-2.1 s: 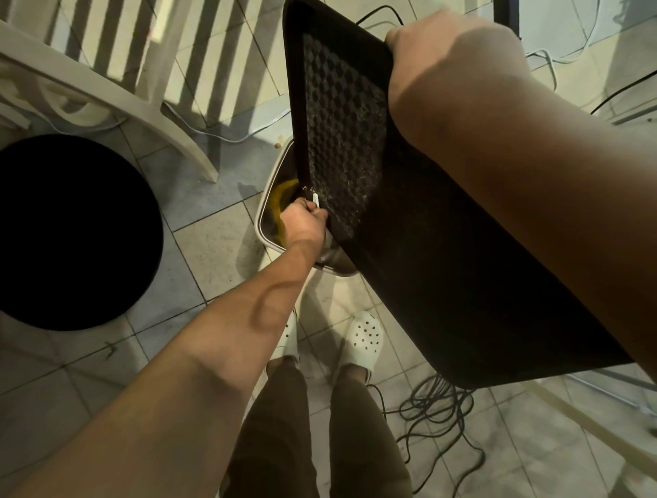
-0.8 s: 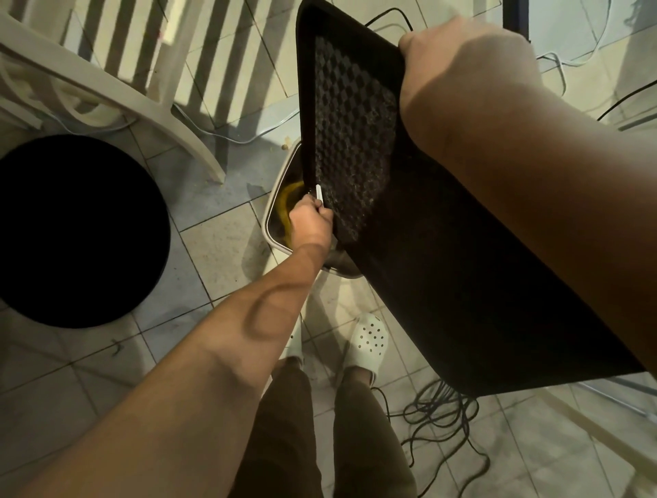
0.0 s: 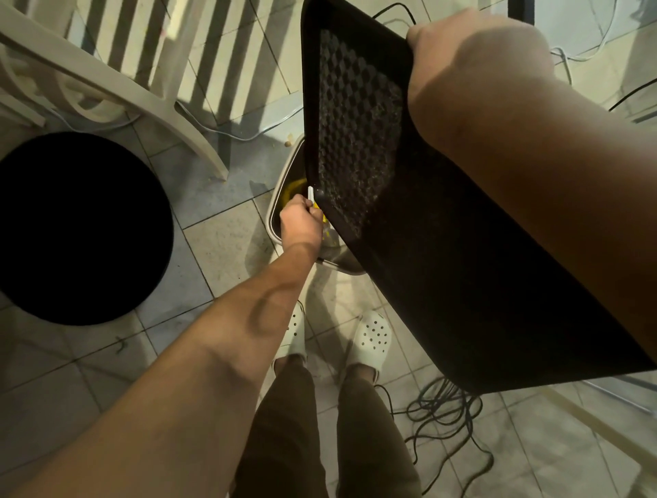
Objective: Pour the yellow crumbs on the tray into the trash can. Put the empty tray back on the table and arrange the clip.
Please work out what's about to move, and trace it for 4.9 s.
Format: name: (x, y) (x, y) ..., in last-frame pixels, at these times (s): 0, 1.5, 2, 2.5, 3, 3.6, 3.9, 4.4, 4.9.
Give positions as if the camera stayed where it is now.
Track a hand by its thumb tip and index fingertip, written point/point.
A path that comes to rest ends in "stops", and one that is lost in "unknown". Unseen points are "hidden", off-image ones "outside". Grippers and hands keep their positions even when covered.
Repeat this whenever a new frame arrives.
dark brown plastic tray: hidden hidden hidden hidden (462, 238) (571, 288) hidden hidden hidden

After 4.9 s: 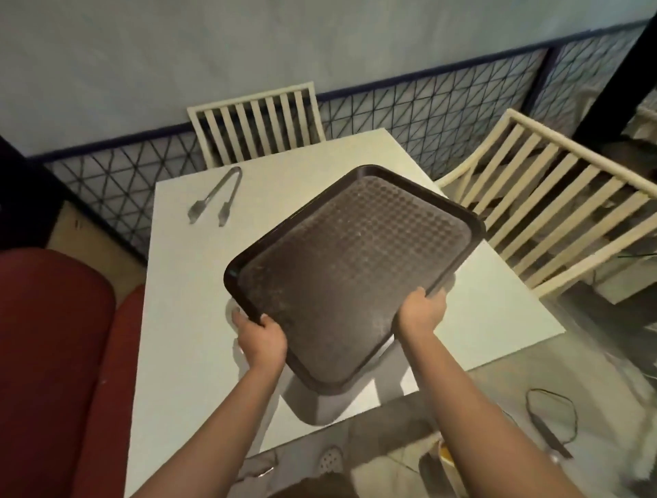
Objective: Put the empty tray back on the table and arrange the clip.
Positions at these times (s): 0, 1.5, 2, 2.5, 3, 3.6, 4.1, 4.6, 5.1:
dark brown plastic tray: (347, 269) (310, 248) stops
metal tongs: (428, 213) (428, 213) (428, 213) (429, 217) (422, 202) (347, 225) (346, 233) (345, 232) (347, 228)
left hand: (259, 315)/(235, 303) (231, 261)/(221, 262) (351, 221)/(350, 215) (432, 221)/(419, 232) (419, 220)/(417, 222) (341, 239)/(340, 243) (340, 248)/(337, 252) (341, 247)/(336, 250) (271, 227)/(268, 229)
right hand: (418, 290)/(432, 282) (396, 269)/(402, 272) (431, 206)/(432, 203) (463, 229)/(456, 229) (456, 224)/(447, 224) (377, 240)/(369, 234) (374, 248)/(365, 241) (371, 249)/(367, 241) (313, 217)/(313, 207)

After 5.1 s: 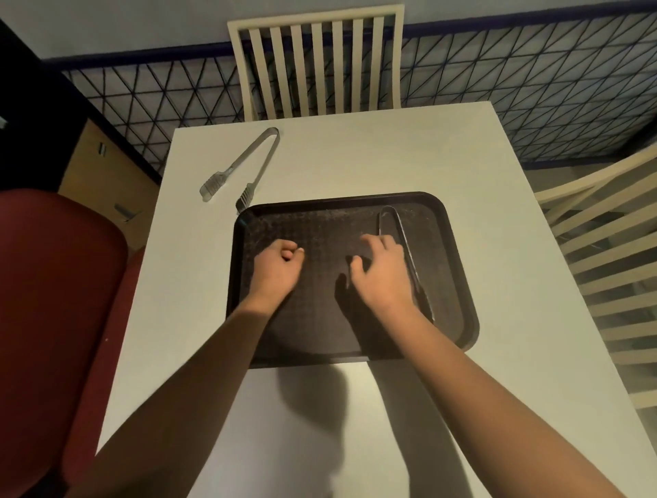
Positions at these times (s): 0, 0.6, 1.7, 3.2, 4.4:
metal tongs: (404, 262) (404, 262) (404, 262) (404, 262) (394, 271)
metal tongs: (246, 170) (245, 168) (241, 162) (320, 267) (322, 275)
left hand: (299, 248)/(294, 246) (214, 184)/(201, 167) (209, 190)/(214, 192) (305, 300)/(287, 281) (350, 306)/(295, 281)
right hand: (358, 254)/(362, 235) (245, 208)/(255, 197) (254, 198)/(258, 206) (342, 308)/(346, 292) (377, 312)/(419, 280)

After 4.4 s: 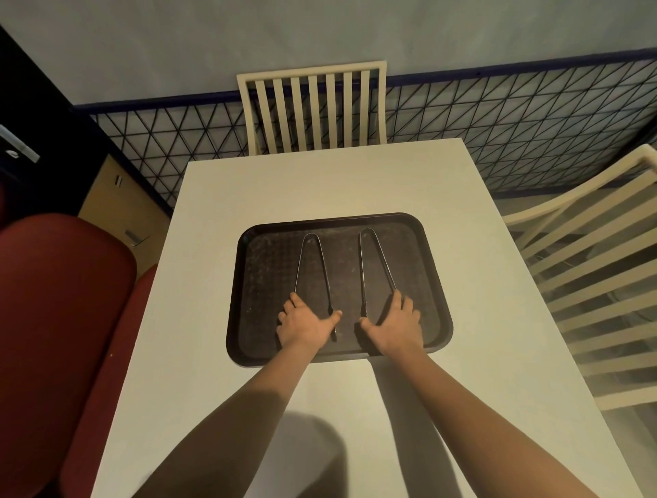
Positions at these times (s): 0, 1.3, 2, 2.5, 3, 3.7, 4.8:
dark brown plastic tray: (336, 286) (336, 286) (336, 286) (336, 286) (336, 286) (337, 285) (350, 271)
metal tongs: (377, 279) (374, 280) (374, 280) (374, 280) (374, 280) (374, 280) (387, 268)
metal tongs: (313, 283) (311, 283) (311, 283) (311, 283) (311, 283) (311, 283) (325, 270)
left hand: (338, 309)/(290, 289) (337, 314)/(289, 291) (338, 317)/(289, 292) (339, 318)/(290, 294) (340, 317)/(292, 293) (235, 328)/(226, 316) (248, 317)/(243, 304)
right hand: (362, 315)/(398, 287) (358, 318)/(399, 285) (358, 321)/(399, 288) (357, 320)/(398, 288) (356, 320)/(399, 287) (449, 323)/(456, 308) (464, 312)/(459, 301)

